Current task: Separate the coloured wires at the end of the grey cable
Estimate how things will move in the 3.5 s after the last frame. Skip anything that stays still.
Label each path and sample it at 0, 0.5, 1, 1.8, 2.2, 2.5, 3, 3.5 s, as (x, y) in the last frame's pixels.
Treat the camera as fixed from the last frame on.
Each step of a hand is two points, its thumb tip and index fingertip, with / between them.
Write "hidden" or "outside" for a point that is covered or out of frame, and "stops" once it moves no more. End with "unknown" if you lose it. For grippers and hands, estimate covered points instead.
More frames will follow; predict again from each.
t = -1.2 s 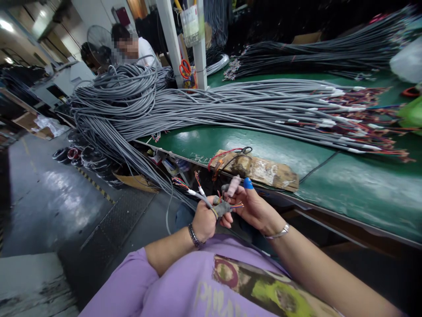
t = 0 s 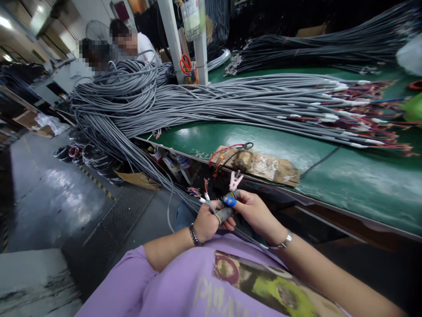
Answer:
grey cables with coloured wire ends: (213, 209) (210, 207) (209, 206) (207, 205) (207, 203) (211, 199) stops
left hand: (235, 209)/(231, 217) (228, 202)/(226, 211) (228, 202)/(226, 210) (226, 201)/(224, 209) (227, 201)/(227, 209) (233, 197)/(232, 204) (231, 196)/(231, 203) (229, 198)/(228, 206)
right hand: (225, 199)/(231, 205) (228, 200)/(230, 205) (227, 199)/(230, 207) (223, 198)/(224, 202) (243, 179)/(233, 189) (240, 175)/(228, 185) (241, 170)/(229, 180) (246, 170)/(230, 182)

